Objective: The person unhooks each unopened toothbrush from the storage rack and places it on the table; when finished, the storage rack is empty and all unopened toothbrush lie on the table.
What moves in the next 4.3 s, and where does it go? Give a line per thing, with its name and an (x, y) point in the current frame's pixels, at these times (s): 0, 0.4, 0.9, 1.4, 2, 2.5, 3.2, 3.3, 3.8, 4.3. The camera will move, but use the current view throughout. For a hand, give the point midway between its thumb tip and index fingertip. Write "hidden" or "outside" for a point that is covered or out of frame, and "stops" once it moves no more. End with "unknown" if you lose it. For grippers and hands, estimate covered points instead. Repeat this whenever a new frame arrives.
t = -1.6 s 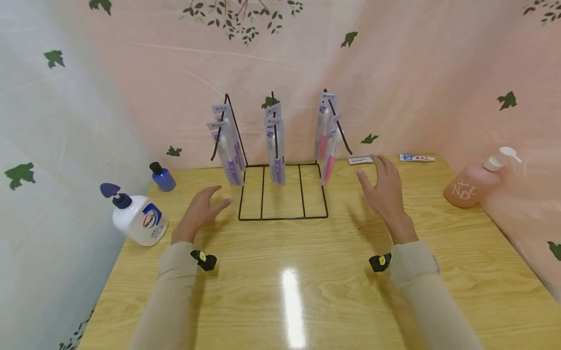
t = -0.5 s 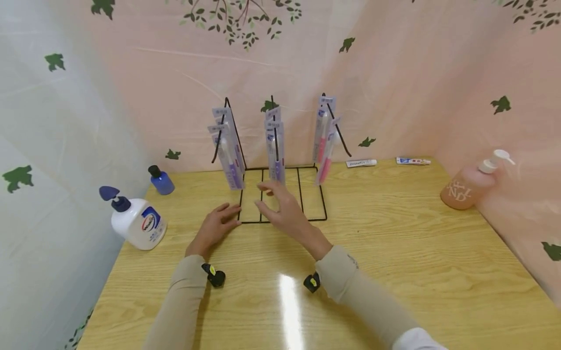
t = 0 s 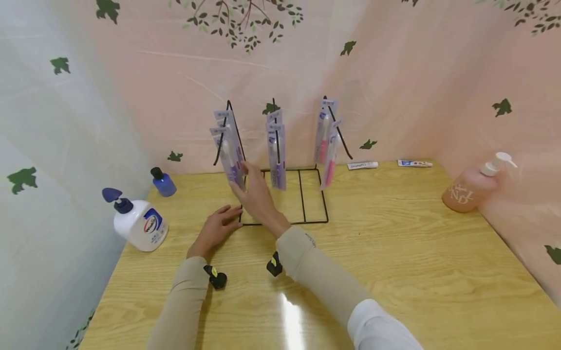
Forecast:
packaged purple toothbrush: (228, 158) (228, 158) (233, 160) (236, 173) (253, 207) (261, 246) (259, 275) stops
right hand: (237, 171) (235, 164) (244, 170) (247, 184) (257, 214) (263, 240) (258, 263) (258, 265) (258, 254) (243, 184)

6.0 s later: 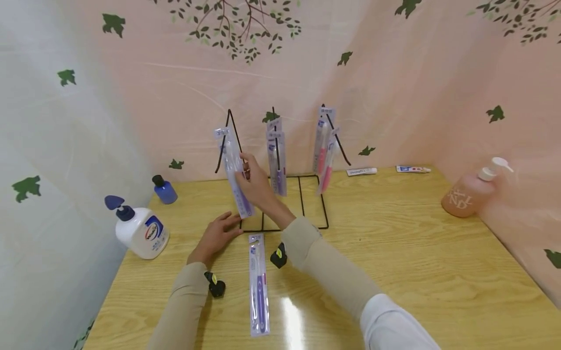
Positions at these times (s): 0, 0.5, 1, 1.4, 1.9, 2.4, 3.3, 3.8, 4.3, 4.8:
packaged purple toothbrush: (234, 172) (237, 199) (252, 225) (280, 257) (284, 282) (282, 290) stops
packaged purple toothbrush: (277, 164) (277, 164) (277, 164) (277, 164) (277, 164) (277, 164) (276, 165) (281, 176) (284, 196) (294, 224)
right hand: (238, 162) (237, 188) (254, 216) (281, 239) (283, 259) (283, 252) (282, 162) (284, 170) (287, 185) (297, 212)

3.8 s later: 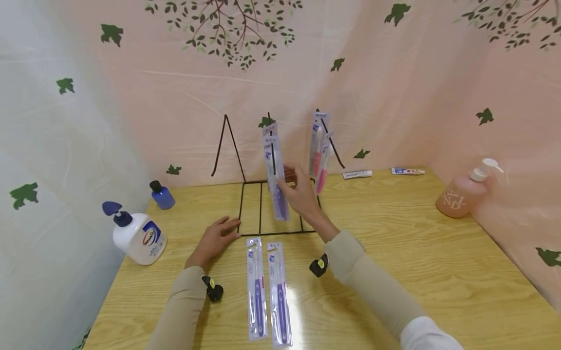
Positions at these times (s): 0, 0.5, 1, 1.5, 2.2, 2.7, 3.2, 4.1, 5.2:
packaged purple toothbrush: (277, 179) (281, 199) (290, 227) (308, 271) (308, 294) stops
packaged pink toothbrush: (270, 134) (270, 134) (270, 134) (270, 134) (270, 134) (270, 134) (270, 134) (270, 155) (270, 159)
right hand: (279, 173) (283, 187) (293, 214) (309, 249) (304, 270) (305, 264) (305, 262) (275, 160) (274, 158)

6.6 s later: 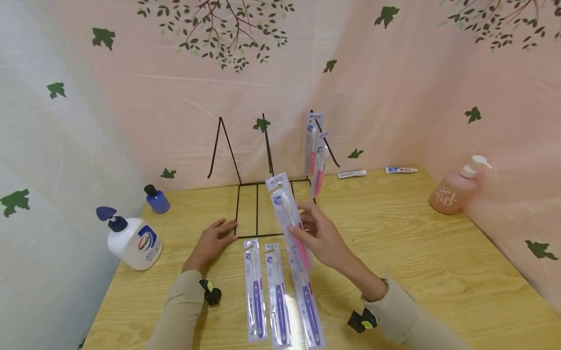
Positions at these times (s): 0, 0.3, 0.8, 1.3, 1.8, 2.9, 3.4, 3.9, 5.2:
packaged pink toothbrush: (289, 223) (319, 245) (328, 281) (330, 285) stops
packaged pink toothbrush: (319, 165) (319, 165) (319, 165) (319, 165) (319, 165) (320, 166) (327, 184) (338, 204) (352, 278)
right hand: (292, 218) (317, 232) (324, 258) (321, 265) (325, 259) (325, 163) (332, 177) (343, 198) (348, 258)

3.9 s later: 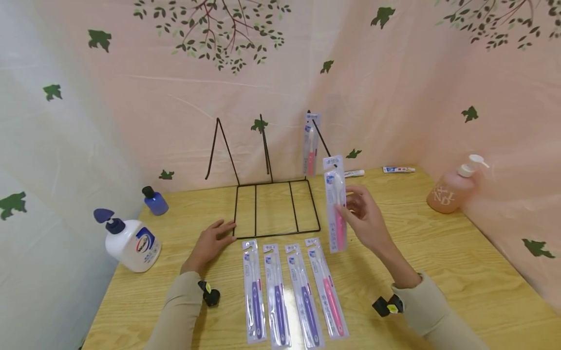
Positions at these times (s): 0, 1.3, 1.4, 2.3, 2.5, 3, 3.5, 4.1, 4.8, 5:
packaged pink toothbrush: (336, 204) (350, 278) stops
packaged pink toothbrush: (311, 146) (311, 146) (311, 146) (311, 146) (311, 146) (311, 146) (312, 147) (320, 165) (338, 196) (341, 203)
right hand: (341, 199) (346, 258) (346, 259) (345, 221) (337, 194) (318, 154) (315, 145) (324, 159) (342, 188) (346, 195)

